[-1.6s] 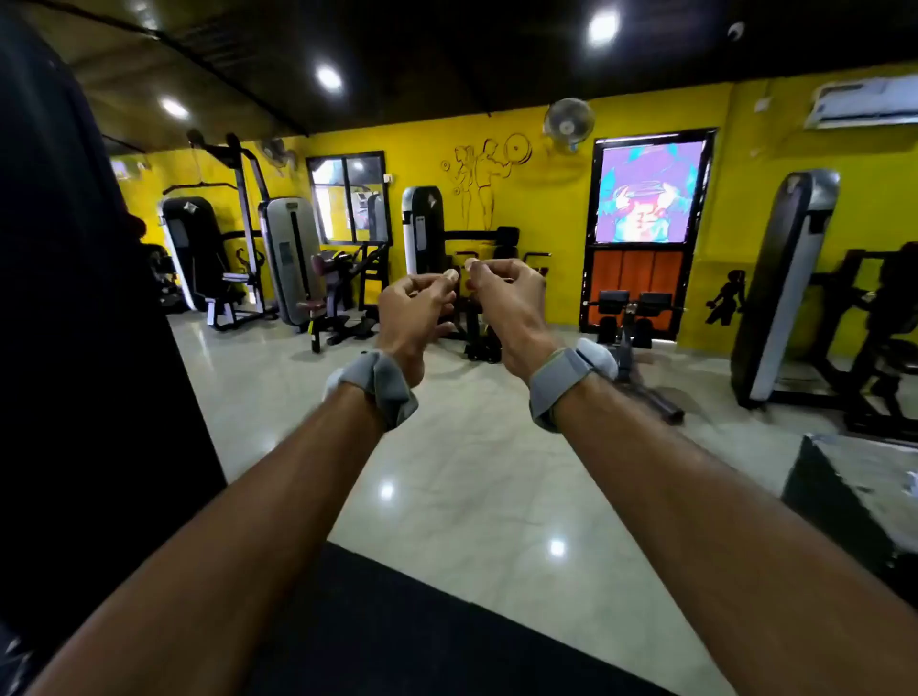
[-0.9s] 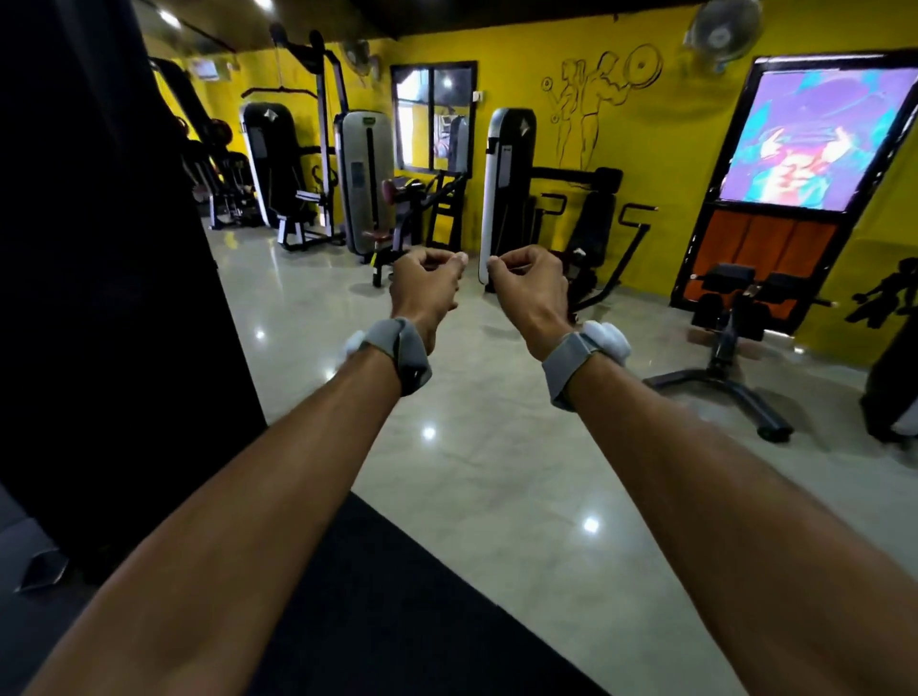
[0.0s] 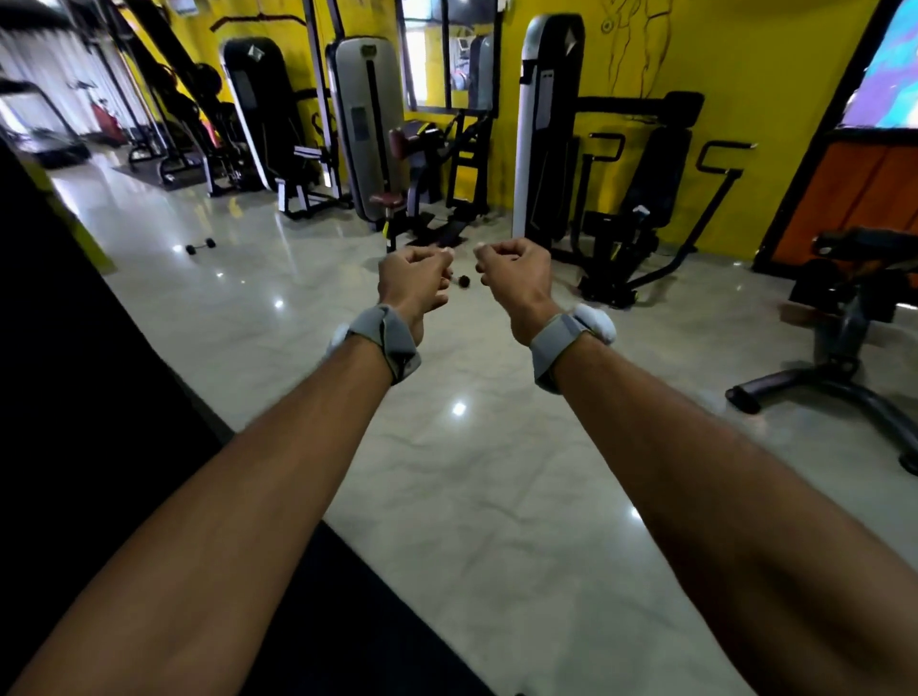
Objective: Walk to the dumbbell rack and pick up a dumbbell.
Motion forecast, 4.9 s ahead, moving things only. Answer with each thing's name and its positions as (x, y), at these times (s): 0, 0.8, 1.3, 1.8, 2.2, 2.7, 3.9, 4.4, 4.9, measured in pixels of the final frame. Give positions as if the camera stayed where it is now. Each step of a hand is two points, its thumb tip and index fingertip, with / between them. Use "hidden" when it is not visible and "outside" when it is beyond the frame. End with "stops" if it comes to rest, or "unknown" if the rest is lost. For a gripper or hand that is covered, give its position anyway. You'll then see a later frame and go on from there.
left hand: (451, 250)/(449, 257) (418, 192)/(417, 199) (428, 177)/(427, 182) (425, 168)/(425, 171) (419, 165)/(419, 168) (428, 161)/(426, 165) (437, 149)/(435, 149) (442, 133)/(440, 133) (445, 134)/(444, 136)
right hand: (476, 244)/(480, 259) (428, 196)/(433, 204) (436, 178)/(439, 184) (437, 170)/(441, 176) (427, 168)/(430, 171) (432, 164)/(434, 167) (438, 148)/(439, 149) (442, 130)/(442, 133) (445, 131)/(446, 133)

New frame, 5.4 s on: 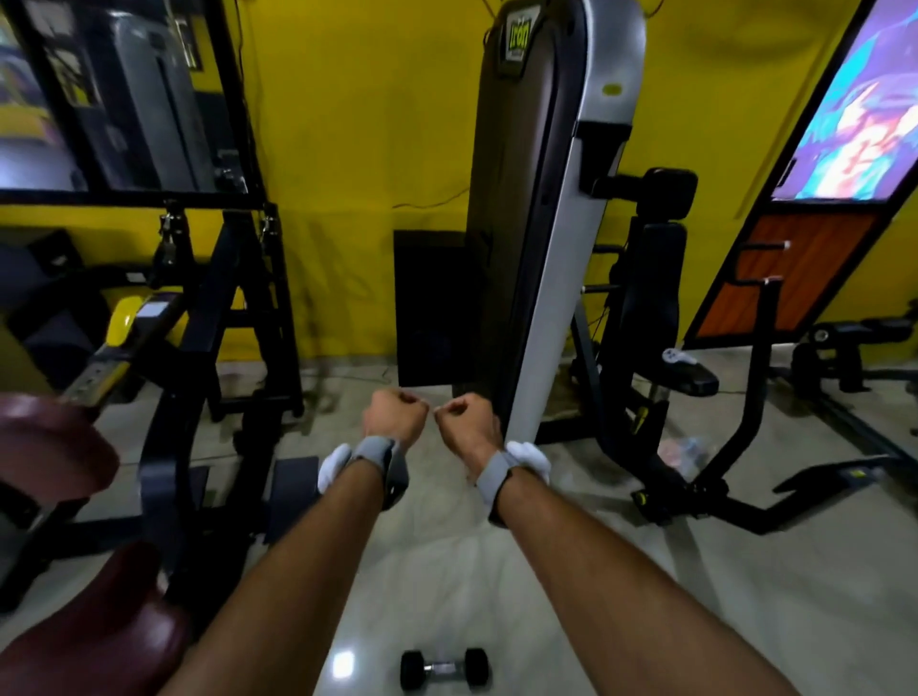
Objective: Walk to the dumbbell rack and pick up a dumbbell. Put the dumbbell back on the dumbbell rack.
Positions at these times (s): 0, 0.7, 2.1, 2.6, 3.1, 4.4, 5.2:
black hex dumbbell with chrome handle: (445, 669) (445, 669) (445, 669) (451, 660) (446, 660) (512, 562) (697, 689)
left hand: (422, 405)/(420, 417) (440, 457)/(442, 457) (445, 647)/(442, 633) (436, 657)/(433, 652) (435, 667)/(436, 664) (493, 569)/(497, 563) (653, 638)/(651, 642)
right hand: (438, 409)/(439, 412) (455, 459)/(457, 460) (467, 649)/(468, 641) (458, 662)/(456, 652) (450, 665)/(450, 665) (518, 577)/(521, 568) (716, 689)/(710, 668)

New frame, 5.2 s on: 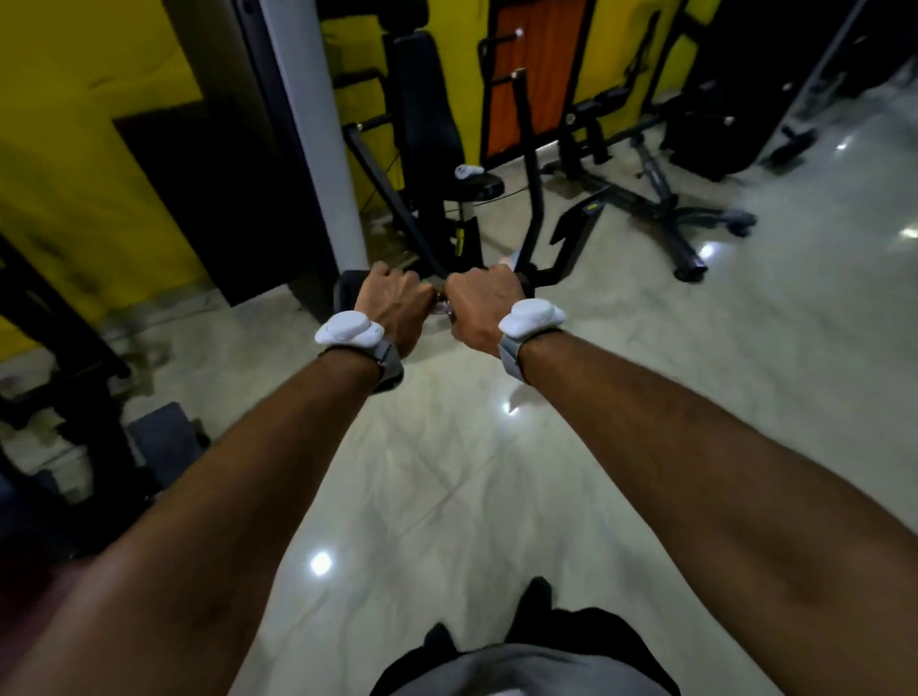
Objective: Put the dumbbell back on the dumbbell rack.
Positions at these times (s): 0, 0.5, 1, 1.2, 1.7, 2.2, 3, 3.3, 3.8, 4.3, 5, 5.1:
black hex dumbbell with chrome handle: (440, 304) (660, 286) outside outside outside outside outside outside outside outside outside outside
left hand: (417, 298)/(420, 304) (629, 290)/(630, 284) outside outside outside outside outside outside outside outside outside outside
right hand: (458, 306)/(454, 299) (676, 300)/(671, 294) outside outside outside outside outside outside outside outside outside outside

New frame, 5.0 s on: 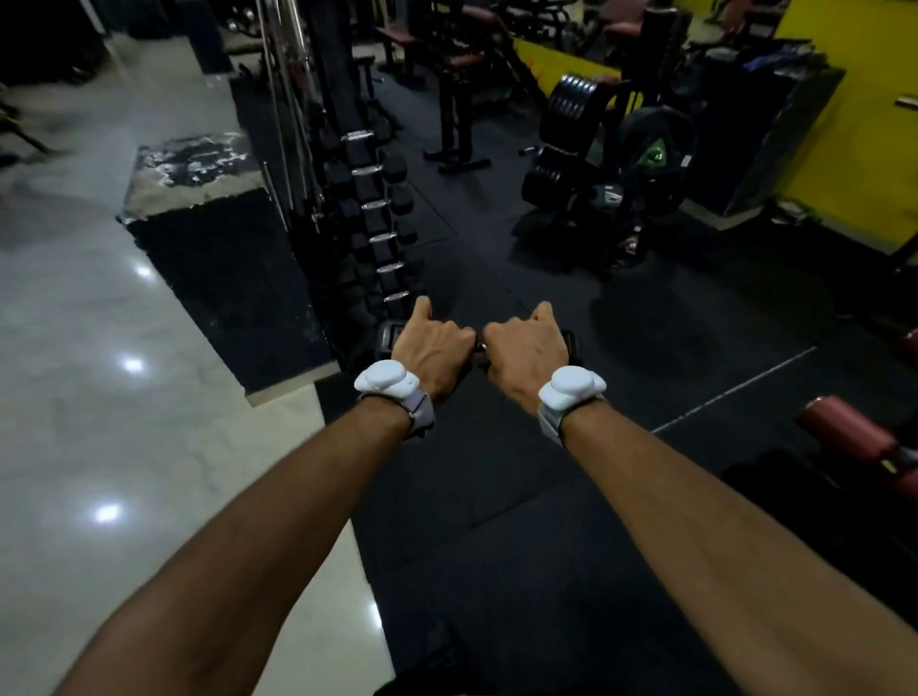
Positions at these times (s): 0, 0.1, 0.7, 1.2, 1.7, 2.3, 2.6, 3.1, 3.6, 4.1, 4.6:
black hex dumbbell with chrome handle: (479, 349) (474, 330) (439, 241) (413, 192) (397, 170) (385, 156) (379, 152) (357, 123) (352, 119) stops
left hand: (464, 351)/(455, 359) (456, 323)/(448, 330) (437, 222)/(431, 224) (407, 171)/(405, 174) (387, 147)/(384, 150) (381, 140)/(378, 139) (374, 129)/(375, 130) (349, 104)/(348, 104) (341, 100)/(340, 101) (343, 110)/(340, 98) (340, 98)/(341, 98)
right hand: (488, 351)/(496, 355) (482, 326)/(488, 331) (454, 223)/(451, 224) (425, 172)/(425, 172) (401, 149)/(401, 146) (393, 138)/(393, 132) (386, 128)/(387, 123) (362, 106)/(363, 103) (360, 108)/(358, 101) (356, 97)/(354, 97) (356, 99)/(355, 97)

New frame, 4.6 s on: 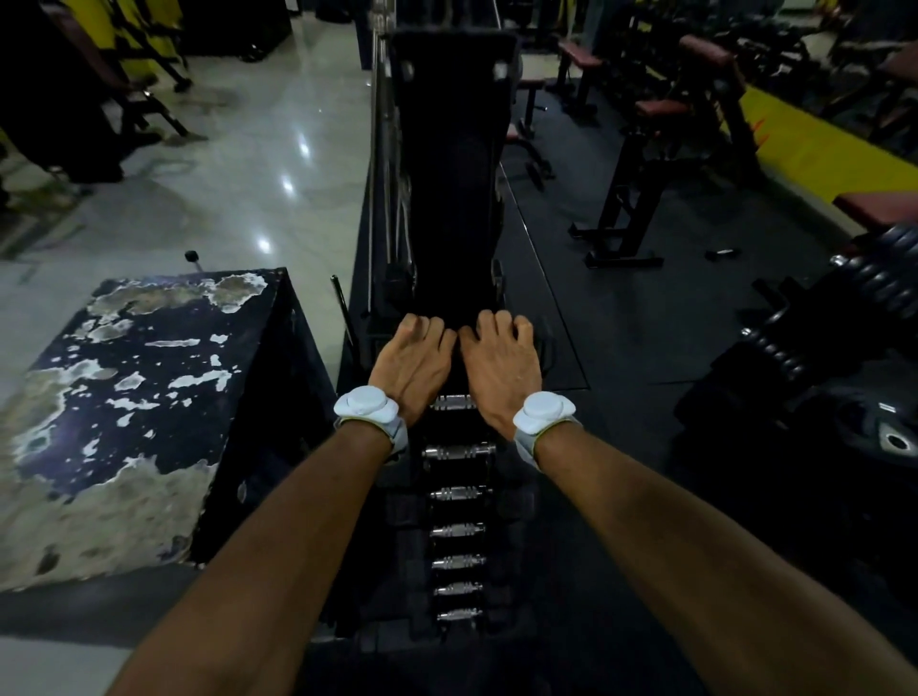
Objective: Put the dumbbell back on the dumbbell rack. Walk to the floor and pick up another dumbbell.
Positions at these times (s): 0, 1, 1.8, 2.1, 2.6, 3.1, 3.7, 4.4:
left hand: (436, 354)/(442, 344) (443, 357)/(445, 347) (443, 354)/(445, 339) (442, 352)/(450, 327) (421, 344)/(414, 319) (358, 382)/(339, 370) outside unknown
right hand: (478, 352)/(476, 343) (477, 353)/(476, 342) (476, 355)/(470, 340) (481, 364)/(470, 333) (455, 348)/(456, 328) (388, 374)/(386, 376) outside unknown

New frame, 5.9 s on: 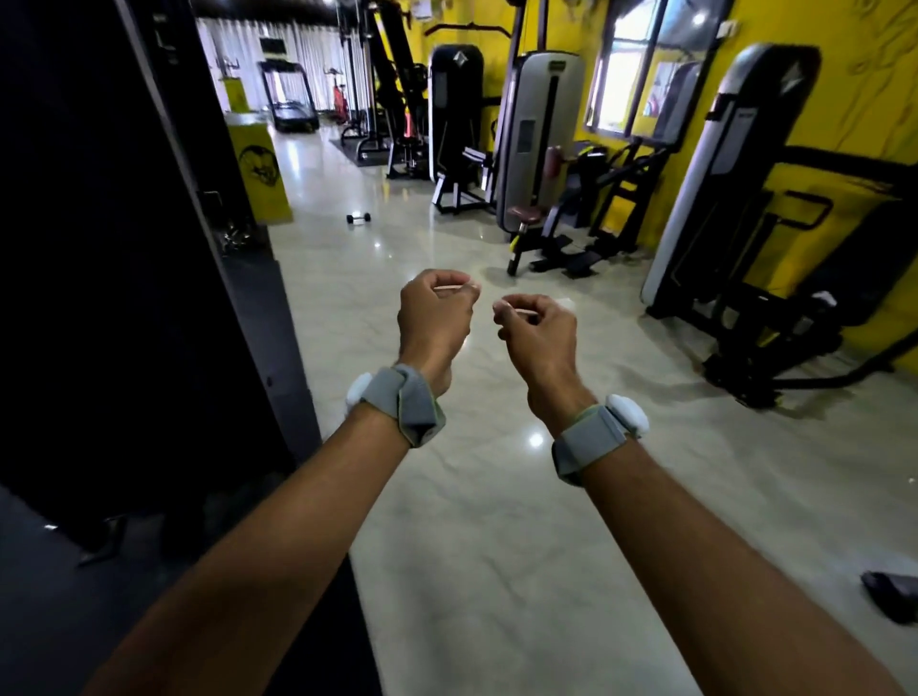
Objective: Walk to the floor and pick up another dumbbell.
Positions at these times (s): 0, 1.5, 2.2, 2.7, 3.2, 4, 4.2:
left hand: (475, 280)/(470, 276) (410, 145)/(407, 150) (408, 123)/(405, 127) (386, 121)/(384, 124) (382, 110)/(381, 113) (365, 113)/(364, 115) (361, 118)/(360, 120)
right hand: (498, 300)/(499, 303) (417, 152)/(417, 154) (416, 126)/(417, 128) (394, 123)/(394, 124) (388, 113)/(388, 114) (372, 115)/(372, 116) (366, 120)/(366, 121)

